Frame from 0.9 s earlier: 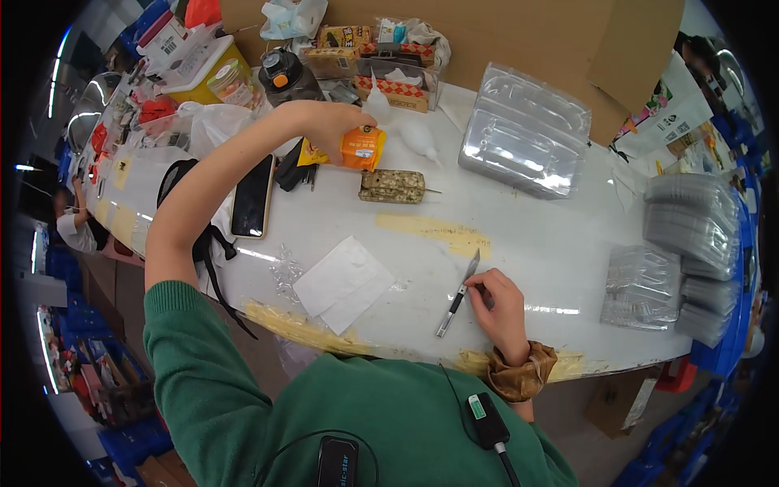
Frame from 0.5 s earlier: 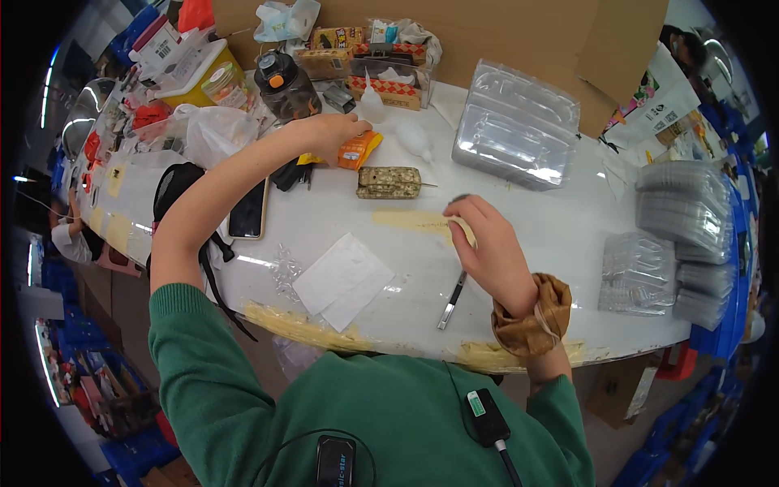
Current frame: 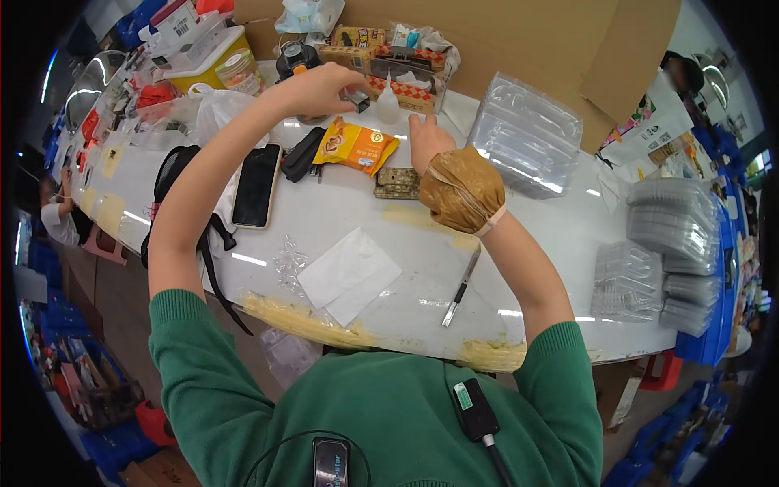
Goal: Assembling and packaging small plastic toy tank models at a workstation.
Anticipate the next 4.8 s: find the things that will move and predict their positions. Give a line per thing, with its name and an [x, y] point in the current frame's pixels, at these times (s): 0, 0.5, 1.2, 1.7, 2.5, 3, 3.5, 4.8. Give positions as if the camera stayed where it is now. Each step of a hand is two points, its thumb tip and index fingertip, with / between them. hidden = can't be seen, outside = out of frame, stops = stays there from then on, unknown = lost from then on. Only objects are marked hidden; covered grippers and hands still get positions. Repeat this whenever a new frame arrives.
left hand: [345, 109]/[360, 93] [341, 206]/[356, 184] [182, 69]/[182, 65] [195, 38]/[194, 36] [182, 57]/[186, 49] [188, 57]/[183, 39] [341, 169]/[374, 129] [522, 106]/[541, 91]
right hand: [422, 144]/[421, 133] [422, 124]/[428, 121] [506, 261]/[498, 248] [559, 317]/[557, 303] [553, 307]/[549, 292] [544, 298]/[540, 283] [544, 317]/[542, 302] [582, 343]/[579, 311]

